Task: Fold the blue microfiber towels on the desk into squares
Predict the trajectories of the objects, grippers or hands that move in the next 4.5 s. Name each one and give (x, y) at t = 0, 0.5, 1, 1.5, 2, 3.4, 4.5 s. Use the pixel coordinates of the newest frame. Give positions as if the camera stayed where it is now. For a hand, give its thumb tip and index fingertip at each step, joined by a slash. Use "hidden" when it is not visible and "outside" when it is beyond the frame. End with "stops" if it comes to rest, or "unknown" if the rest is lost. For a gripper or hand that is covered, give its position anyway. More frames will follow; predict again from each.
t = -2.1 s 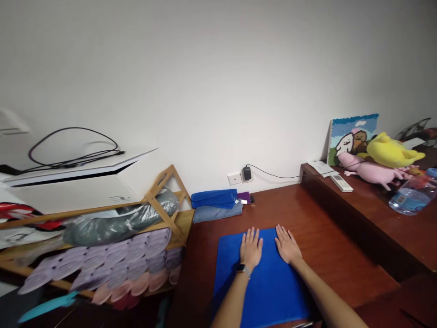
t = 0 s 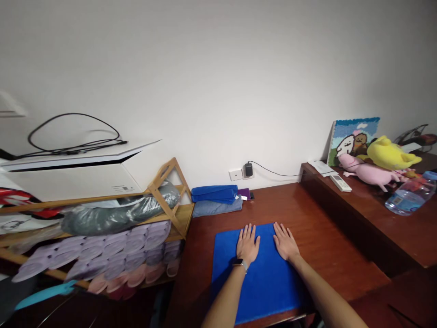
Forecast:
blue microfiber towel: (258, 272) (258, 271) (256, 274) (253, 274) (253, 270) (254, 270) (248, 273)
left hand: (259, 237)/(255, 226) (262, 236)/(259, 226) (230, 243)/(227, 232) (222, 245)/(221, 233) (274, 248)/(269, 234) (247, 276)/(242, 258) (285, 287)/(279, 265)
right hand: (275, 236)/(274, 225) (273, 237)/(273, 226) (273, 238)/(273, 226) (273, 241)/(274, 228) (276, 243)/(274, 231) (282, 266)/(281, 249) (286, 286)/(284, 266)

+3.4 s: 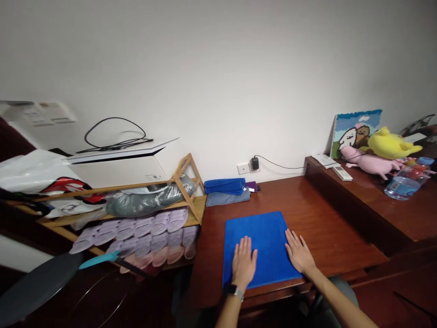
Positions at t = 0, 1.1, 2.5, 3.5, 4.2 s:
left hand: (255, 251)/(250, 238) (288, 259)/(283, 243) (277, 241)/(275, 226) (228, 243)/(226, 232) (241, 225)/(239, 217)
right hand: (286, 244)/(285, 232) (289, 260)/(288, 245) (280, 234)/(279, 224) (276, 222)/(277, 213) (277, 222)/(277, 213)

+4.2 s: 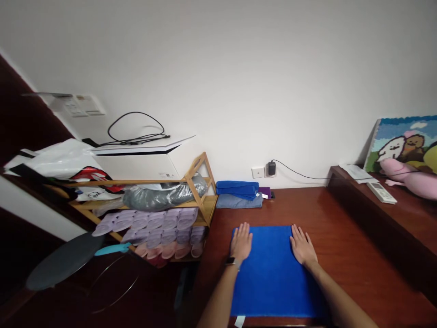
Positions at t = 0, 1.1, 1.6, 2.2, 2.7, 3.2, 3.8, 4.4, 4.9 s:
left hand: (252, 234)/(250, 224) (253, 235)/(250, 225) (239, 237)/(238, 225) (279, 266)/(276, 247) (232, 266)/(230, 250) (311, 289)/(308, 264) (226, 289)/(223, 269) (291, 255)/(288, 240) (291, 238)/(287, 227)
right hand: (292, 237)/(292, 226) (291, 236)/(292, 225) (296, 256)/(297, 242) (297, 261)/(297, 246) (303, 269)/(303, 251) (307, 286)/(302, 264) (305, 284)/(302, 263) (295, 244)/(295, 232) (291, 237)/(291, 226)

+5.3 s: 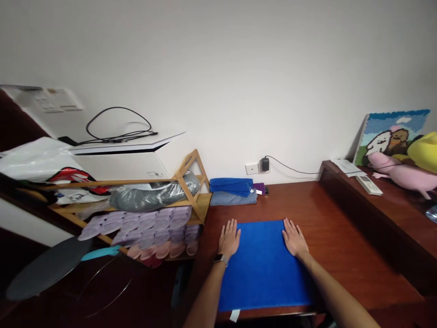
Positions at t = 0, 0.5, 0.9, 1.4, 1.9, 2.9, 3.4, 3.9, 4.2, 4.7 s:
left hand: (241, 230)/(239, 220) (238, 231)/(236, 220) (288, 237)/(286, 224) (234, 238)/(231, 225) (235, 237)/(231, 226) (237, 252)/(230, 239) (262, 259)/(259, 242) (238, 274)/(234, 256) (232, 276)/(227, 257) (231, 276)/(226, 257)

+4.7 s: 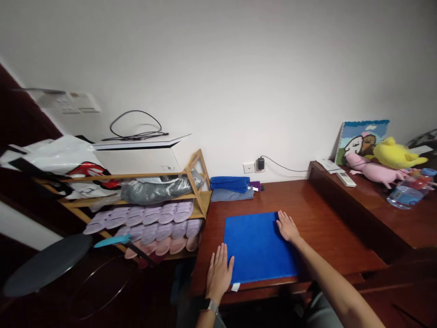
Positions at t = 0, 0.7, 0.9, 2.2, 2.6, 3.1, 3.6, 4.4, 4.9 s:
left hand: (234, 257)/(229, 242) (283, 223)/(279, 213) (270, 224)/(266, 215) (290, 249)/(286, 234) (231, 248)/(225, 236) (233, 247)/(228, 234) (275, 260)/(271, 243) (235, 267)/(232, 250) (220, 272)/(224, 259)
right hand: (279, 221)/(280, 213) (279, 223)/(278, 214) (279, 221)/(279, 213) (286, 248)/(285, 235) (285, 246)/(286, 234) (291, 265)/(291, 249) (291, 266)/(290, 249) (278, 235)/(278, 225) (277, 254)/(275, 240)

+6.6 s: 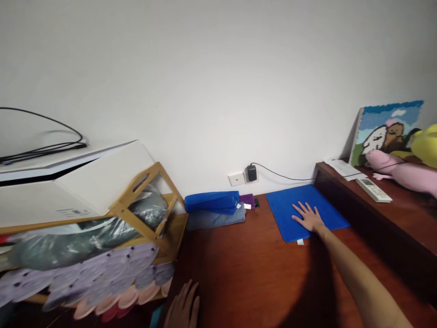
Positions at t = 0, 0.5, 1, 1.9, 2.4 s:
blue microfiber towel: (212, 201) (212, 201) (213, 205) (216, 183) outside
left hand: (191, 305)/(195, 286) (194, 307)/(197, 287) (195, 309)/(197, 289) (194, 306)/(197, 287) outside
right hand: (292, 217)/(293, 206) (249, 215)/(248, 215) (225, 206)/(225, 208) unknown

